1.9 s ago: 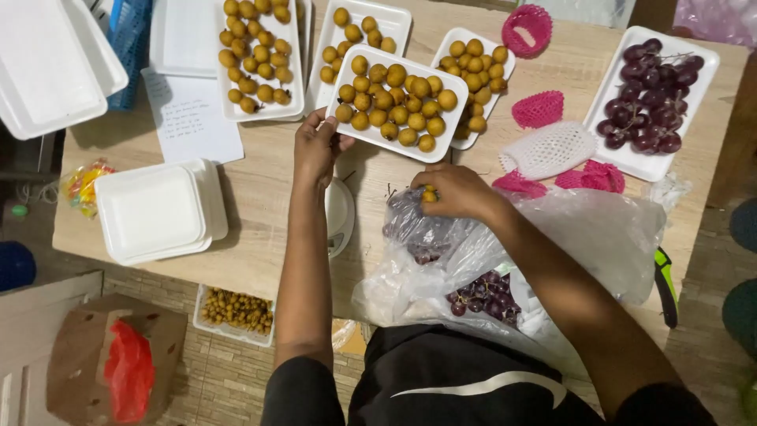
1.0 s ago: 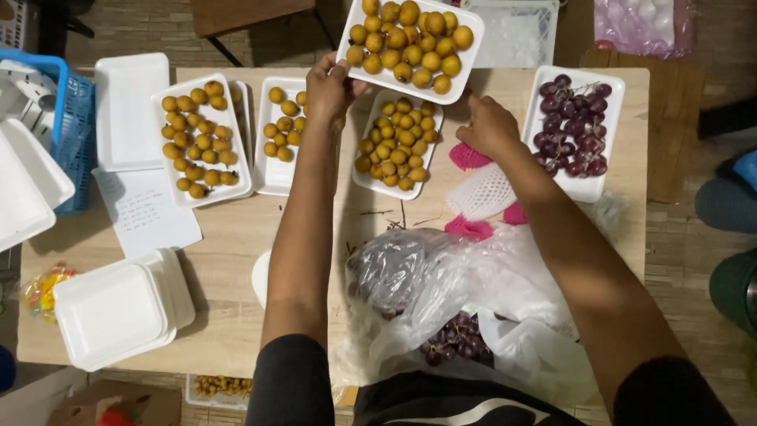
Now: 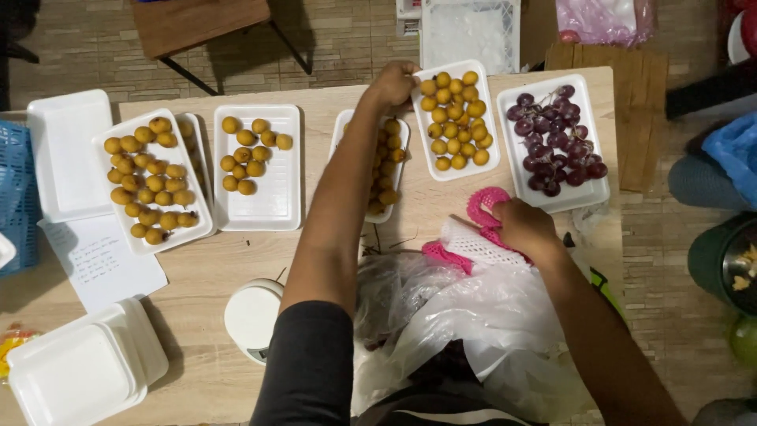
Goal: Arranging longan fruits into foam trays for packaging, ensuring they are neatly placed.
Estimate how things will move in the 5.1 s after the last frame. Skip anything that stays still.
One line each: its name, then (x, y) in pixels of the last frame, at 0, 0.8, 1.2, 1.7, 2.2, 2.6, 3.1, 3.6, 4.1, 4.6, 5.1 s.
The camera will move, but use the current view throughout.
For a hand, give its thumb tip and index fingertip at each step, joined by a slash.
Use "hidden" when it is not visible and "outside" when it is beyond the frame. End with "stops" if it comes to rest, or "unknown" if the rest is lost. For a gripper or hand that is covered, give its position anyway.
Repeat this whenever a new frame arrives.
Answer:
foam tray filled with longans: (457, 120) (444, 138) stops
small handful of longans: hidden (539, 195) (441, 236) (376, 319) (375, 324) (371, 404) outside (365, 375) stops
white foam net sleeve: (479, 245) (474, 241) (455, 265) stops
empty white foam tray: (71, 379) (71, 379) (71, 379) (74, 359) (110, 382) (339, 419) (348, 424) (318, 332) stops
left hand: (416, 77)/(425, 79) (384, 158)/(385, 132) (150, 360)/(154, 355) (112, 387)/(119, 377) outside (247, 397)/(264, 402) (258, 391)/(279, 397) (143, 360)/(110, 367) outside/(27, 407) (127, 377)/(124, 373) (95, 387)/(92, 392)
right hand: (507, 228)/(499, 227) (507, 205)/(525, 199) (415, 243)/(425, 238) (359, 333)/(362, 325) (358, 336)/(360, 322) (339, 402)/(338, 400) outside (338, 366)/(343, 361) (332, 366)/(338, 359) stops

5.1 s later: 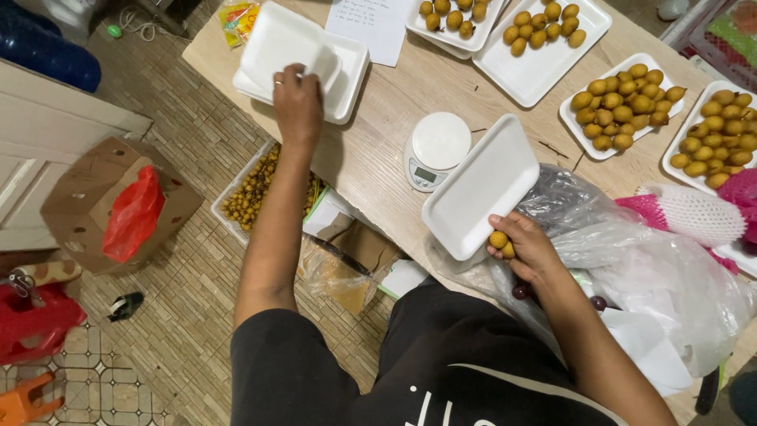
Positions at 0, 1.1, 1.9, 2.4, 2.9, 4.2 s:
small handful of longans: (502, 243) (501, 243) (498, 232) (497, 233) (502, 232) (473, 201)
empty white foam tray: (480, 187) (482, 186) (477, 175) (461, 137) (444, 148) (444, 145)
empty white foam tray: (284, 50) (156, 20) (288, 62) stops
left hand: (314, 81)/(311, 82) (186, 64)/(173, 25) (375, 121)/(367, 105) (414, 159)/(409, 142) (408, 131)/(398, 115) (483, 214)/(476, 189)
right hand: (489, 219)/(489, 218) (489, 218)/(487, 217) (488, 207)/(488, 209) (489, 209)/(489, 212) (499, 209)/(490, 208) (486, 195)/(469, 188)

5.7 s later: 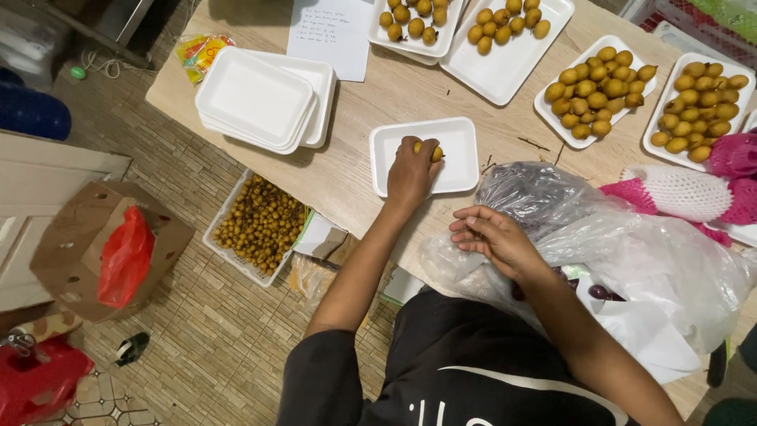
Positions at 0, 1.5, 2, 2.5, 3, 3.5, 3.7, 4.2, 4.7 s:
small handful of longans: (429, 151) (430, 149) (431, 149) (426, 145) (472, 194) (471, 219) (474, 219) (474, 218) (486, 227)
left hand: (441, 163)/(434, 145) (441, 164)/(437, 145) (441, 164)/(437, 145) (434, 159)/(431, 140) (483, 212)/(484, 186) (461, 204)/(460, 167) (355, 145)/(345, 126) (351, 149)/(342, 135) (384, 173)/(369, 158)
right hand: (469, 220)/(455, 214) (468, 220)/(455, 215) (468, 219)/(455, 214) (469, 220)/(456, 215) (496, 185)/(469, 187) (478, 203)/(468, 195) (482, 203)/(471, 197) (481, 203)/(470, 197) (492, 201)/(485, 212)

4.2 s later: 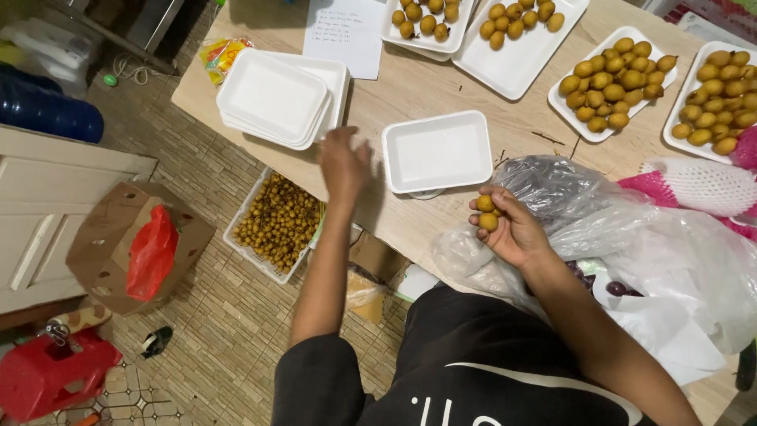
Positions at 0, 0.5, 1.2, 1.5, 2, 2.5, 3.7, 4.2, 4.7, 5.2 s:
small handful of longans: (486, 212) (498, 220) (493, 224) (494, 225) (493, 227) (492, 227) (494, 227) (496, 228) (499, 230) (499, 234)
empty white foam tray: (438, 151) (441, 149) (480, 173) (482, 174) (480, 176) (479, 176) (479, 178) (481, 178) (485, 185) (483, 198)
empty white foam tray: (272, 95) (272, 95) (272, 92) (258, 83) (256, 82) (253, 74) (258, 72) (262, 73) (304, 89) (299, 87)
left hand: (364, 144)/(356, 131) (396, 167)/(382, 153) (307, 133)/(296, 122) (289, 120)/(288, 112) (305, 132)/(299, 124) (294, 115)/(289, 111) (290, 116)/(291, 121) (295, 121)/(297, 126) (355, 142)/(340, 141) (334, 147)/(325, 120)
right hand: (493, 196)/(482, 191) (504, 194)/(497, 205) (485, 198)/(482, 202) (487, 200)/(482, 204) (488, 201)/(482, 206) (487, 201)/(481, 206) (489, 202)/(484, 205) (491, 202)/(485, 206) (494, 206)/(488, 209) (494, 210)/(489, 213)

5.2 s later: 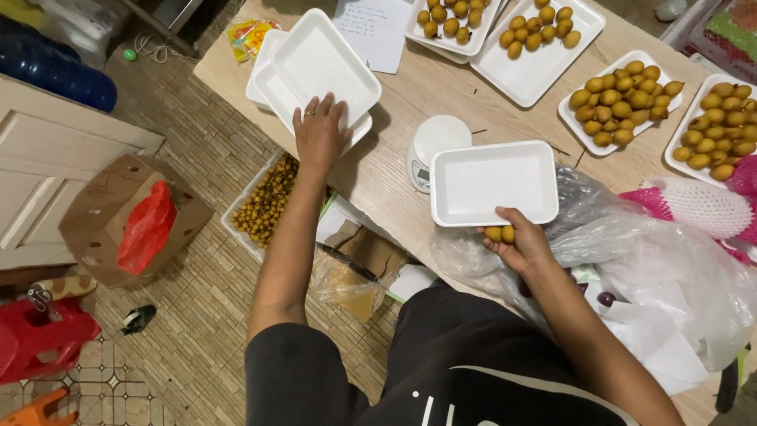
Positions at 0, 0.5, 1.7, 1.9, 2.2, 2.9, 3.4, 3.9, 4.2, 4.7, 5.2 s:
small handful of longans: (500, 233) (517, 228) (591, 208) (587, 211) (565, 216) (531, 223) (506, 228) (579, 192) (573, 176) (549, 177) (557, 186)
empty white foam tray: (493, 183) (524, 173) (513, 116) (513, 116) (513, 116) (513, 116) (513, 116) (513, 116) (504, 135) (515, 148) (415, 126)
empty white foam tray: (323, 69) (349, 30) (625, 141) (619, 144) (594, 155) (502, 195) (325, 87) (307, 84) stops
empty white foam tray: hidden hidden (557, 121) (557, 121) (557, 121) (557, 121) (557, 121) (555, 128) (535, 145) (511, 149) (523, 141)
empty white foam tray: (287, 109) (287, 109) (326, 102) (328, 98) (366, 100) (483, 197) (328, 79) (306, 72) stops
left hand: (348, 133)/(343, 105) (341, 91)/(336, 69) (318, 136)/(304, 137) (323, 139)/(320, 140) (355, 140)/(349, 135) (447, 196)/(439, 172) (332, 119)/(320, 118) (397, 144)/(390, 134) (460, 179)/(446, 176) (467, 184)/(461, 176) (391, 154)/(375, 153)
right hand: (498, 208)/(492, 212) (516, 204)/(512, 199) (605, 182)/(598, 169) (600, 184)/(593, 173) (577, 190)/(572, 190) (489, 251)/(488, 234) (489, 234)/(478, 219) (555, 190)/(553, 179) (550, 179)/(556, 165) (531, 179)/(534, 170) (546, 174)/(547, 173)

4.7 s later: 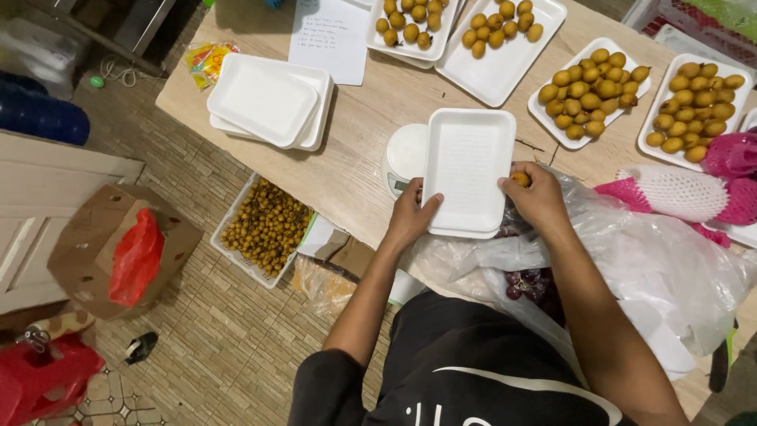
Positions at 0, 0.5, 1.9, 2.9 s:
small handful of longans: (520, 179) (528, 187) (456, 177) (433, 192)
empty white foam tray: (464, 180) (369, 158) (251, 104) (251, 104)
empty white foam tray: (470, 168) (482, 156) (418, 151) (418, 151)
left hand: (439, 195)/(433, 186) (359, 173)/(345, 172) (408, 185)/(418, 173) (422, 174)/(431, 172)
right hand: (503, 182)/(506, 172) (516, 177)/(518, 175) (441, 181)/(440, 173) unknown

